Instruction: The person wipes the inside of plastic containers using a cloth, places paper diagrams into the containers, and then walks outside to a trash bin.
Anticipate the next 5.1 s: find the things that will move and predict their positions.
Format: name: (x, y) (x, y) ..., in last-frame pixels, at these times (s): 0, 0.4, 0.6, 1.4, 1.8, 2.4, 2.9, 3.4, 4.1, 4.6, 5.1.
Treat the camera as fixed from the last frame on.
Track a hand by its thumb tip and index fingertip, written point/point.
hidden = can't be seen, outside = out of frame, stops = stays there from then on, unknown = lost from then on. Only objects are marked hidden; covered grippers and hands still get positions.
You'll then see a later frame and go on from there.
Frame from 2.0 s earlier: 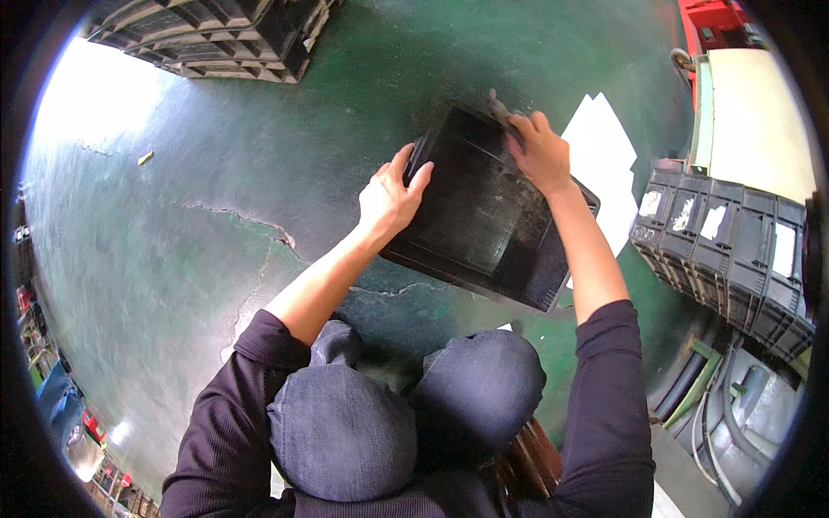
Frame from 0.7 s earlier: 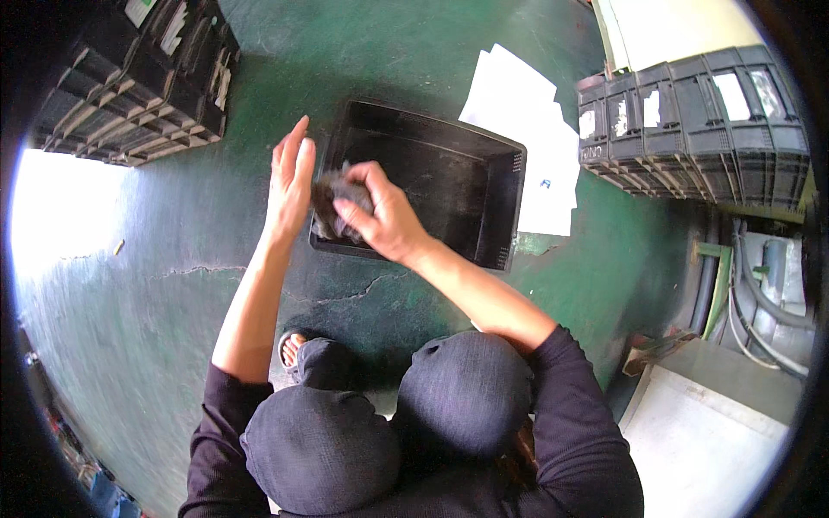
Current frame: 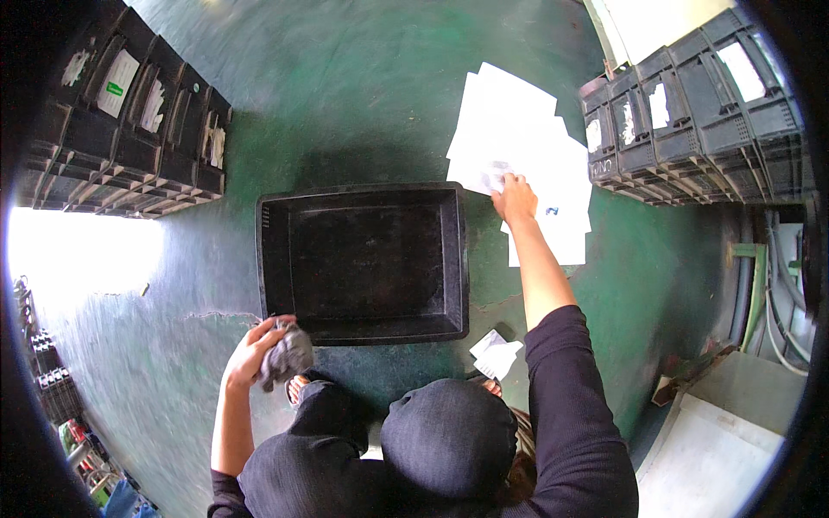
black plastic container: (363, 264) (363, 264) (363, 264) (363, 264) (363, 264) (372, 246) (223, 282) (168, 274) (174, 262) stops
gray cloth: (288, 352) (299, 386) (315, 365) (287, 365) (332, 291) (496, 261) (325, 259) (245, 253) (285, 326) (199, 368) (231, 321)
white paper sheet: (509, 127) (538, 125) (605, 146) (368, 260) (260, 298) (365, 256) (227, 290) (171, 277) (179, 264) stops
left hand: (280, 330)/(289, 319) (300, 360)/(306, 359) (312, 334)/(309, 338) (276, 337)/(296, 331) (291, 342)/(300, 291) unknown
right hand: (491, 190)/(507, 177) (598, 172)/(600, 166) (642, 189)/(649, 178) (431, 217)/(419, 209) (354, 288)/(346, 244) (483, 231)/(504, 231) (303, 257)/(323, 255) (222, 245)/(256, 235) unknown

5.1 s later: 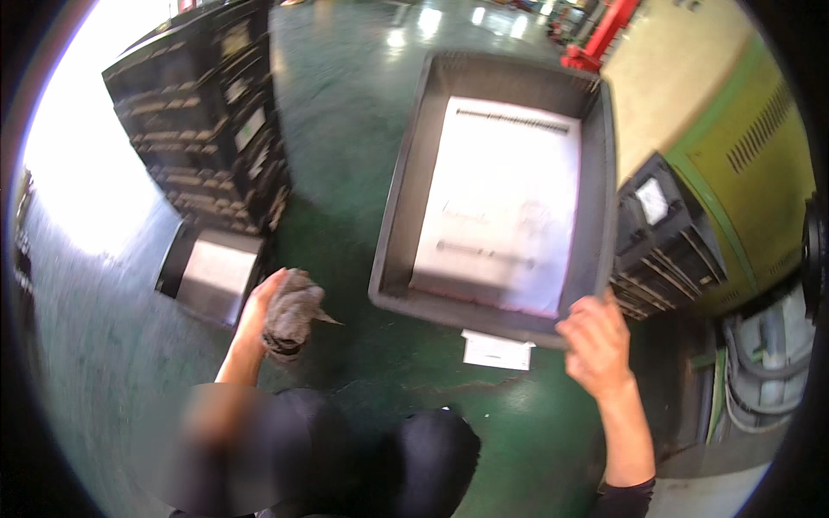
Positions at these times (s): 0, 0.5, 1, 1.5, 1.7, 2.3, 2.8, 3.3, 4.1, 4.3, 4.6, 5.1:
gray cloth: (293, 312) (292, 367) (277, 348) (299, 358) (315, 356) (325, 369) (324, 369) (323, 368) (326, 379) stops
black plastic container: (495, 201) (359, 294) (341, 212) (385, 343) (401, 373) (391, 371) (388, 372) stops
white diagram sheet with black header: (499, 205) (350, 304) (339, 213) (367, 332) (378, 357) (379, 364) (377, 365) (535, 292) (472, 323) stops
left hand: (285, 275)/(305, 277) (302, 339)/(299, 318) (279, 318)/(272, 299) (317, 361)/(305, 329) (338, 373)/(325, 338) (347, 385)/(330, 340) (345, 385)/(327, 344) (347, 384)/(328, 341) (347, 385)/(329, 343) (341, 385)/(324, 344) (345, 385)/(330, 341) (342, 386)/(324, 345)
right hand: (572, 339)/(569, 329) (415, 362)/(405, 355) (370, 262)/(373, 255) (387, 373)/(398, 360) (391, 343)/(408, 317) (406, 359)/(429, 339) (387, 380)/(384, 375) (586, 322)/(590, 320) (413, 364)/(423, 361) (402, 371)/(420, 355) (409, 366)/(434, 354) (401, 359)/(417, 339)

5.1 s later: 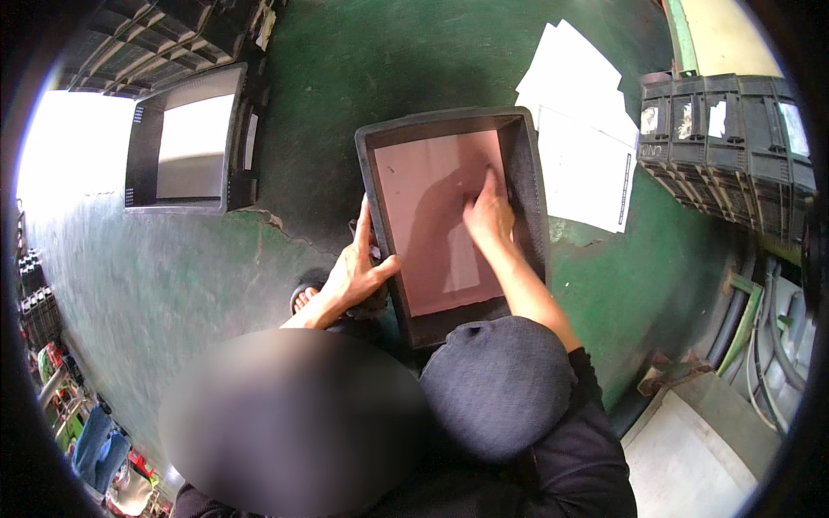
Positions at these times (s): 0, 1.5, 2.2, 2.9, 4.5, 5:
gray cloth: (367, 255) (357, 247) (385, 303) (391, 215) (222, 182) (188, 183)
black plastic container: (452, 224) (448, 229) (457, 282) stops
pink paper sheet: (440, 221) (444, 235) (475, 208) (585, 217) (478, 135) (431, 111)
pink paper sheet: hidden hidden (475, 205) (576, 208) (480, 134) (431, 111)
pink printed paper sheet: hidden hidden (475, 205) (577, 209) (479, 134) (430, 111)
left hand: (393, 259)/(361, 197) (387, 250)/(368, 184) (435, 252)/(432, 229) (472, 245)/(508, 229) (185, 156)/(181, 156) (502, 239)/(511, 139)
right hand: (471, 202)/(492, 173) (485, 212)/(493, 210) (556, 196)/(557, 186) (700, 208)/(686, 201) (572, 182)/(590, 214) (524, 166)/(525, 169)

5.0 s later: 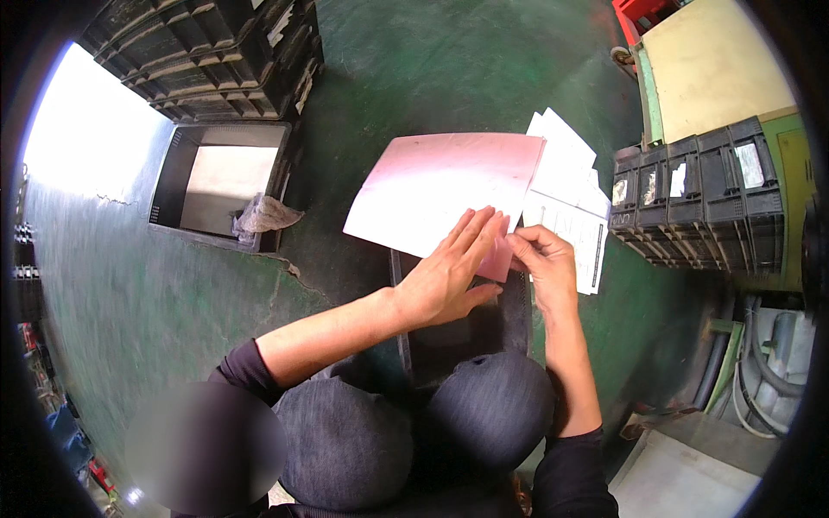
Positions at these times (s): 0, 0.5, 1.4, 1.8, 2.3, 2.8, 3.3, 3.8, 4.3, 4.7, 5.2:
black plastic container: (462, 311) (462, 311) (462, 311) (462, 311) (462, 311) (462, 311) (462, 311) (462, 311) (458, 292) stops
pink paper sheet: (447, 194) (449, 193) (566, 218) (551, 247) stops
pink paper sheet: (447, 194) (448, 194) (352, 119) (415, 109) (541, 146) (574, 241) (556, 244) stops
pink printed paper sheet: (447, 194) (449, 193) (352, 119) (417, 109) (413, 95) (383, 94) (514, 215) (561, 243) (454, 279) (444, 280) (442, 286)
left hand: (493, 289)/(502, 216) (500, 260)/(472, 197) (274, 114)/(291, 112) (408, 79)/(418, 84) (364, 95)/(377, 98) (320, 62)/(337, 59) (518, 146)/(519, 139) (404, 227)/(389, 182) (418, 304)/(380, 252) (414, 309)/(381, 255) (407, 310)/(379, 257)
right hand: (510, 236)/(510, 238) (502, 234)/(495, 234) (604, 274)/(600, 272) (585, 247)/(603, 239) (576, 204)/(567, 200) (585, 296)/(585, 298) (560, 266)/(570, 209) (598, 283)/(596, 274) (493, 291)/(499, 285) (486, 291)/(496, 261) (431, 289)/(445, 242)

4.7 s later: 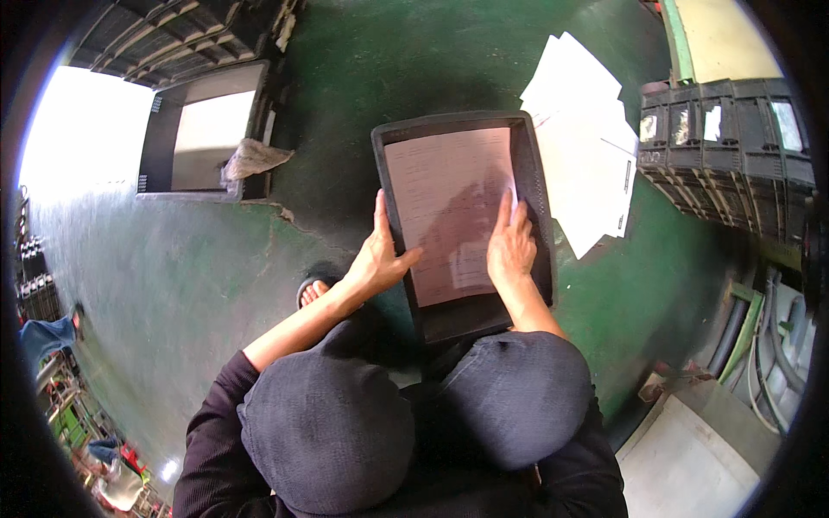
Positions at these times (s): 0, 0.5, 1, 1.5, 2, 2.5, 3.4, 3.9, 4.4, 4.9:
gray cloth: (253, 159) (253, 159) (253, 159) (253, 159) (253, 159) (253, 159) (253, 159) (253, 159) (177, 141) outside
black plastic container: (462, 227) (464, 221) (448, 180) (366, 3) outside stops
pink printed paper sheet: (453, 215) (452, 221) (439, 185) (371, 9) outside stops
black plastic container: (788, 158) (788, 158) (788, 158) (788, 158) (788, 158) hidden (570, 51) (489, 159) (444, 167) (425, 206)
left hand: (417, 249)/(376, 189) (410, 250)/(375, 191) (383, 197)/(353, 140) (422, 91)/(414, 45) (365, 69)/(371, 16) (315, 103)/(300, 36) (365, 119)/(356, 62) (335, 122)/(292, 71) (148, 131)/(158, 145) outside
right hand: (502, 227)/(512, 192) (439, 225)/(453, 172) (500, 187)/(513, 147) (537, 249)/(558, 222) unknown

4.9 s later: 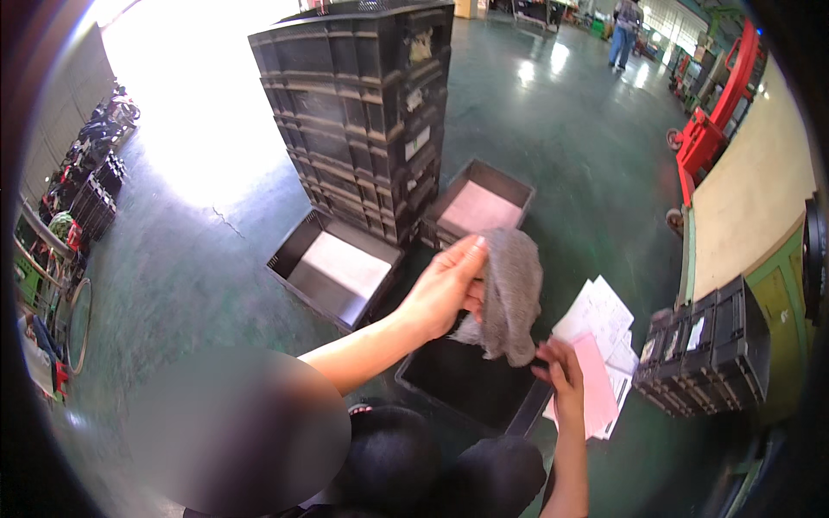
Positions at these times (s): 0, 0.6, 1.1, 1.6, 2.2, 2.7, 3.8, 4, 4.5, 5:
gray cloth: (508, 293) (501, 368) (506, 364) (469, 346) (473, 342) (532, 386) (484, 334) (470, 364) (445, 330) (477, 292)
black plastic container: (473, 378) (482, 368) (488, 365) (492, 360) (498, 356) (498, 359) (504, 356) (503, 355) (503, 358) (503, 362)
left hand: (481, 240)/(500, 243) (438, 328)/(432, 310) (438, 326)/(437, 307) (445, 327)/(442, 307) (451, 319)/(451, 297) (454, 321)/(453, 299) (455, 318)/(456, 299) (455, 317)/(457, 300) (445, 318)/(454, 313) (461, 325)/(452, 307)
right hand: (552, 363)/(554, 340) (492, 379)/(522, 366) (491, 366)/(487, 352) (442, 359)/(449, 338) (463, 360)/(466, 339) (530, 403)/(530, 391) (459, 337)/(463, 325) (448, 375)/(445, 364) (438, 349)/(443, 337) (491, 305)/(486, 290)

